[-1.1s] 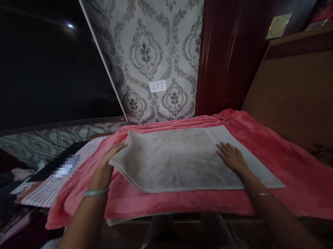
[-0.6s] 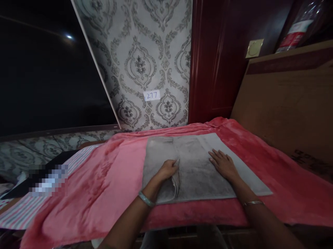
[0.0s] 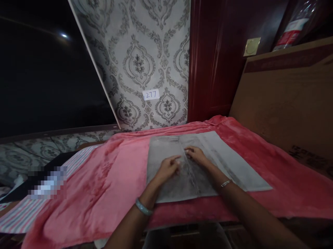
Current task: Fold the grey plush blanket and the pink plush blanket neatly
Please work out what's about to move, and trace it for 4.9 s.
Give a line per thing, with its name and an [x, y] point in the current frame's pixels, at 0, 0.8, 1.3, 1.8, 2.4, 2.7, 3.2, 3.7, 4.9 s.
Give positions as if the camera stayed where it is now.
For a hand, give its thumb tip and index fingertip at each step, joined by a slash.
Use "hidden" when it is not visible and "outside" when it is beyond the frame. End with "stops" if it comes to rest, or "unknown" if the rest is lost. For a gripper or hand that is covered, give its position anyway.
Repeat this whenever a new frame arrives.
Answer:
left hand: [178, 163]/[178, 157] [150, 157]/[148, 152] [151, 158]/[150, 153] [152, 158]/[149, 153] [152, 158]/[150, 153] [152, 158]/[151, 153] [153, 160]/[153, 154] [155, 162]/[155, 153] [156, 162]/[157, 156]
right hand: [187, 151]/[184, 150] [173, 140]/[176, 139] [175, 140]/[177, 140] [178, 143]/[178, 138] [176, 143]/[181, 142] [175, 143]/[178, 142] [182, 143]/[184, 141] [187, 159]/[188, 157] [190, 165]/[194, 169]

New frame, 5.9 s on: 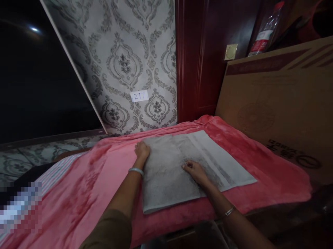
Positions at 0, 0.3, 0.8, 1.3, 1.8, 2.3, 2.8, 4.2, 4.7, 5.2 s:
left hand: [149, 146]/[145, 143] [165, 151]/[159, 146] unknown
right hand: [183, 165]/[187, 169] [183, 165]/[188, 169] [184, 165]/[187, 168] [184, 165]/[187, 168] [184, 164]/[188, 168] [186, 166]/[184, 159] [190, 179]/[187, 164] [178, 183]/[174, 171] [174, 187]/[170, 170] [173, 184]/[170, 169]

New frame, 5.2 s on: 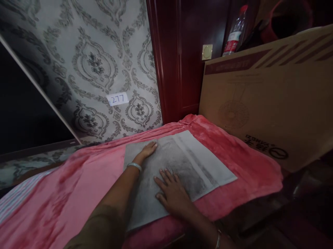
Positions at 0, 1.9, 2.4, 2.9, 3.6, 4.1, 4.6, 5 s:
grey plush blanket: [172, 173] [171, 174] [153, 184] [153, 180] stops
left hand: [157, 144]/[156, 142] [168, 168]/[165, 156] [141, 155]/[151, 155] [139, 160]/[134, 150] [134, 162]/[133, 152] [132, 164]/[133, 154] [149, 162]/[149, 152] [162, 153]/[157, 145]
right hand: [156, 196]/[154, 178] [218, 164]/[212, 162] [160, 159]/[159, 159] [150, 214]/[137, 196] [147, 214]/[133, 199] [136, 217]/[132, 198] [149, 201]/[146, 183] [152, 200]/[148, 183]

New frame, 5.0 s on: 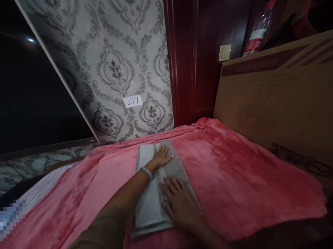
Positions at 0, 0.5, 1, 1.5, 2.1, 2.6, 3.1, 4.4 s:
left hand: [174, 155]/[169, 147] [174, 146]/[171, 142] [167, 163]/[167, 154] [166, 171]/[164, 160] [158, 218]/[155, 192] [152, 232]/[154, 221] unknown
right hand: [163, 204]/[159, 185] [164, 203]/[159, 184] [164, 202]/[161, 186] [165, 211]/[160, 201] [160, 193]/[156, 180] [141, 162]/[140, 156] [139, 154]/[140, 148] [164, 221]/[154, 202]

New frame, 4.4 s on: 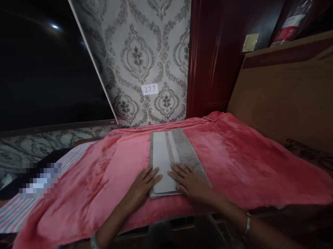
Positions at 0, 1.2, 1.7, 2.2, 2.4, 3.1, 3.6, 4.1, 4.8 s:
grey plush blanket: [175, 161] [205, 189] [222, 155] [179, 164] stops
left hand: [147, 184]/[162, 177] [154, 171]/[159, 164] [139, 131]/[135, 129] [146, 148]/[145, 149] [147, 148]/[144, 145] [169, 152]/[167, 144] [167, 153]/[164, 146] [151, 155]/[150, 149] [158, 163]/[155, 154]

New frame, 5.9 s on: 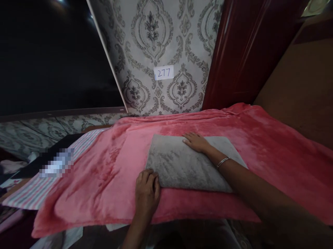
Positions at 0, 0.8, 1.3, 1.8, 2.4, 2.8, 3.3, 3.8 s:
left hand: [156, 178]/[159, 176] [157, 176]/[160, 174] [157, 177]/[160, 175] [159, 177]/[165, 164] [167, 143]/[166, 137] [171, 142]/[168, 135] [173, 146]/[172, 139] [151, 147]/[148, 141]
right hand: [183, 141]/[182, 135] [206, 154]/[203, 143] [210, 154]/[206, 142] [168, 192]/[158, 176] [167, 192]/[157, 176] [179, 166]/[173, 152] [218, 146]/[217, 138] [233, 155]/[234, 145]

